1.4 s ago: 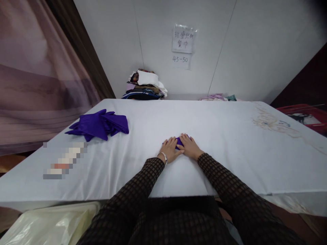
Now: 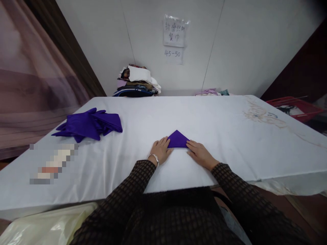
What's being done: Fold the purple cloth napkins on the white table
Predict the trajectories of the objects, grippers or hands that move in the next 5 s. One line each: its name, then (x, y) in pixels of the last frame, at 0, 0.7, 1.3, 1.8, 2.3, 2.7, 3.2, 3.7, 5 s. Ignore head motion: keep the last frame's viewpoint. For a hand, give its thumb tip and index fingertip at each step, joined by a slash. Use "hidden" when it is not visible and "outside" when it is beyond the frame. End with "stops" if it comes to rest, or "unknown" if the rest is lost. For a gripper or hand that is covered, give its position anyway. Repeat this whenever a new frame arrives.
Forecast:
folded purple cloth napkin: (177, 140) (174, 140) (177, 141) (177, 141) (174, 133) (174, 144) (174, 144) (173, 144) (175, 141)
left hand: (172, 148)/(171, 140) (173, 150)/(170, 140) (174, 149)/(171, 140) (165, 145)/(165, 138) (159, 137)/(161, 136) (158, 152)/(163, 148) (160, 149)/(162, 149) (159, 154)/(162, 153) (176, 160)/(170, 144)
right hand: (188, 152)/(184, 145) (169, 145)/(171, 135) (177, 136)/(177, 133) (176, 137)/(175, 134) (183, 138)/(177, 139) (186, 153)/(179, 151) (182, 152)/(177, 150) (182, 152)/(177, 151) (170, 159)/(167, 143)

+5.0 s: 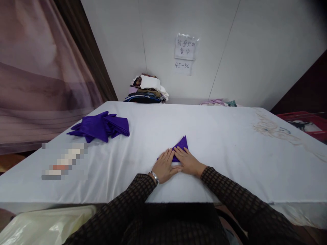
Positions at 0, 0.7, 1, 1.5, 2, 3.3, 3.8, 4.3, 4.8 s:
left hand: (180, 169)/(175, 151) (172, 163)/(175, 153) (173, 162)/(175, 151) (168, 149)/(166, 144) (167, 150)/(166, 144) (168, 150)/(167, 145) (168, 151)/(168, 145) (168, 151)/(167, 149) (161, 155)/(159, 155)
right hand: (174, 167)/(172, 151) (190, 150)/(181, 145) (188, 148)/(181, 146) (185, 146)/(184, 145) (194, 156)/(191, 149) (197, 153)/(194, 154) (198, 155)/(194, 156) (192, 152)/(195, 154) (196, 153)/(196, 153)

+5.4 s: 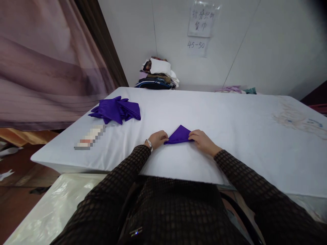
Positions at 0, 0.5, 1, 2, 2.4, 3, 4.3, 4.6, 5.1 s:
left hand: (168, 140)/(167, 140) (165, 140)/(167, 138) (165, 142)/(167, 143) (165, 141)/(164, 143) (180, 140)/(180, 132) (186, 145)/(182, 133) (184, 147)/(180, 132) (181, 149)/(177, 137) (163, 148)/(162, 141)
right hand: (194, 140)/(187, 140) (175, 142)/(170, 141) (175, 143)/(170, 141) (175, 143)/(170, 142) (175, 143)/(169, 141) (188, 147)/(186, 135) (175, 136)/(176, 128) unknown

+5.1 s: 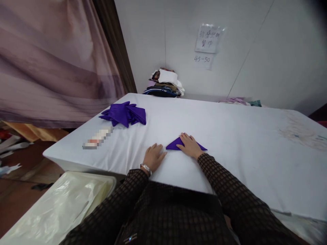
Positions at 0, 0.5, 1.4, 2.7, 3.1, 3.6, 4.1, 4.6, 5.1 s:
left hand: (166, 153)/(164, 147) (169, 149)/(169, 145) (168, 146)/(168, 149) (170, 143)/(169, 147) (169, 144)/(167, 146) (189, 149)/(184, 136) (188, 149)/(183, 136) stops

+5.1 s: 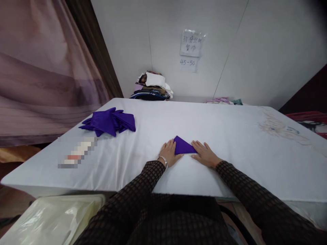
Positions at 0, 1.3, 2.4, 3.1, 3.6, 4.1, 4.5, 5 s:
left hand: (183, 154)/(175, 143) (178, 154)/(175, 142) (183, 154)/(176, 142) (176, 144)/(174, 146) (176, 143)/(175, 139) (176, 143)/(174, 139) (176, 144)/(173, 141) (182, 150)/(183, 142)
right hand: (192, 156)/(191, 143) (172, 150)/(172, 138) (197, 146)/(196, 144) (185, 146)/(185, 144) (183, 138)/(179, 134) (173, 166)/(176, 150) (178, 172)/(179, 156) (185, 174)/(181, 159)

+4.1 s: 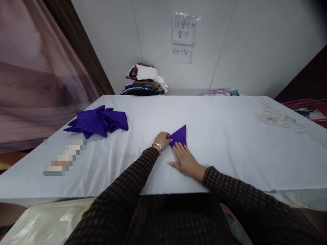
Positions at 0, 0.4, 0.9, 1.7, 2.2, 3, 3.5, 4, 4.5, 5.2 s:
folded purple cloth napkin: (179, 138) (179, 140) (180, 145) (180, 146) (181, 148) stops
left hand: (172, 139)/(170, 135) (172, 140)/(170, 137) (179, 147)/(179, 138) (184, 150)/(181, 138) stops
right hand: (170, 164)/(172, 146) (175, 170)/(176, 153) (182, 172)/(178, 156) (190, 164)/(184, 150) (178, 130)/(177, 125) (176, 128)/(174, 124) (177, 125)/(175, 123) (176, 128)/(174, 124) stops

